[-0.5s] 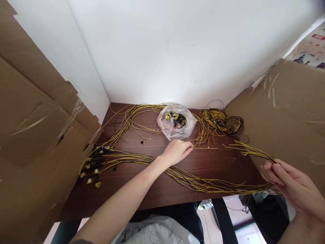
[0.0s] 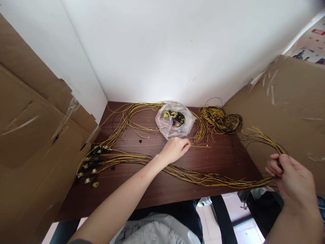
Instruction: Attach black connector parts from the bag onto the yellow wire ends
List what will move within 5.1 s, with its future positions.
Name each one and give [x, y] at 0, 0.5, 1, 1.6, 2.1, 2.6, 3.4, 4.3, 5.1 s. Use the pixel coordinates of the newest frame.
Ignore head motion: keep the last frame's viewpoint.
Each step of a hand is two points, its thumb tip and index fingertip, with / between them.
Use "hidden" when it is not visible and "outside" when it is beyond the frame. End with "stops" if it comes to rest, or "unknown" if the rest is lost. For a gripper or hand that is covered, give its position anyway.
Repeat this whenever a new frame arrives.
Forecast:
long bundle of yellow and black wires with connectors: [198, 178] [195, 176] [189, 175] stops
thin yellow and black wire strand: [197, 146] [196, 148] [180, 124] [165, 125] [168, 127] [173, 124] [179, 124] [176, 124] [182, 121]
left hand: [188, 145]/[190, 148] [188, 148]/[190, 148] [174, 123]/[178, 122] [160, 128]/[161, 127] [166, 130]/[169, 128] [167, 128]/[168, 129] stops
right hand: [274, 153]/[271, 159] [247, 155]/[257, 152] [184, 127]/[180, 127] [171, 130]/[167, 128] [171, 128]/[169, 129] [183, 120]/[182, 121] [196, 117]/[194, 117] [188, 121]/[185, 123] [207, 117]/[203, 121]

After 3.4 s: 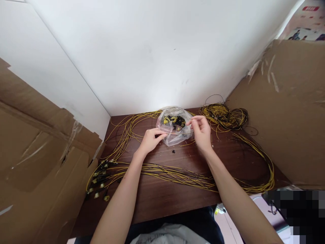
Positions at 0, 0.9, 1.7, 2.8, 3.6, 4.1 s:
thin yellow and black wire strand: [179, 128] [176, 129] [180, 126] [165, 138] [173, 130] [183, 125]
right hand: [193, 120]/[192, 120] [186, 125]/[183, 127] [204, 119]/[200, 123] [167, 142]/[161, 137] [180, 128]/[178, 128] [198, 119]/[198, 120]

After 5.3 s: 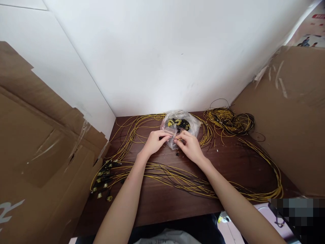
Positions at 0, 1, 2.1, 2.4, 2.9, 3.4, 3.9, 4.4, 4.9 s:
thin yellow and black wire strand: [174, 138] [189, 129] [195, 135] [195, 136] [192, 133] [182, 127] [177, 134] [179, 129] [178, 132]
left hand: [170, 137]/[174, 137] [169, 137]/[173, 137] [166, 136]/[171, 135] [166, 135]/[169, 136] [164, 134]/[166, 135] [164, 130]/[167, 130] [174, 132]/[176, 133] [165, 127]/[167, 129] [144, 120]/[146, 121]
right hand: [175, 139]/[174, 141] [219, 123]/[219, 125] [246, 129]/[241, 135] [233, 125]/[241, 128] [218, 124]/[231, 121] [199, 126]/[201, 120] [180, 138]/[181, 127] [194, 127]/[195, 122] [224, 128]/[226, 128]

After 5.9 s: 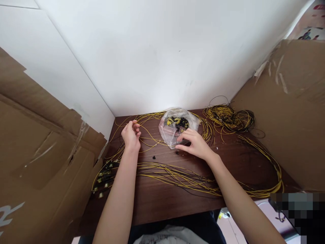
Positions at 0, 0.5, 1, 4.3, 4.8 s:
thin yellow and black wire strand: [174, 141] [174, 140] [175, 138] [181, 136] [181, 139]
left hand: [134, 121]/[136, 122] [136, 121]/[128, 119] [143, 120]/[146, 118] unknown
right hand: [176, 147]/[178, 144] [177, 145]/[180, 146] [179, 142]/[184, 145] [197, 124]/[198, 134] [193, 129]/[195, 138]

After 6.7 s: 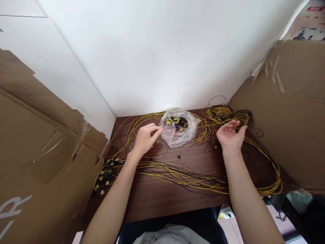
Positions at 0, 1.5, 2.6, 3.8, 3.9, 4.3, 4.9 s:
thin yellow and black wire strand: [188, 132] [180, 135] [186, 133] [193, 140] [194, 136] [188, 133] [176, 134]
left hand: [162, 130]/[163, 132] [167, 133]/[170, 133] [175, 140]/[180, 138] [178, 149]/[180, 151] [174, 147]/[176, 150] [159, 132]/[163, 135] [175, 134]/[177, 133]
right hand: [246, 125]/[240, 126] [189, 132]/[187, 125] [196, 121]/[190, 126] [224, 113]/[222, 122] [227, 115]/[229, 123] [231, 117]/[233, 123] [178, 138]/[179, 145]

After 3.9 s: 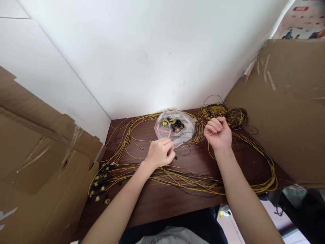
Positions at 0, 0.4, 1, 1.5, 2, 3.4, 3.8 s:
thin yellow and black wire strand: [189, 136] [184, 134] [172, 135] [169, 135] [172, 137] stops
left hand: [170, 148]/[172, 151] [155, 134]/[159, 137] [171, 135]/[172, 134] [155, 129]/[158, 128] [172, 135]/[173, 142] [168, 135]/[171, 133] [167, 133]/[169, 132]
right hand: [222, 114]/[224, 122] [226, 116]/[227, 123] [174, 139]/[175, 146] [177, 137]/[177, 144] [173, 141]/[173, 149] [175, 136]/[167, 143] [173, 142]/[167, 151]

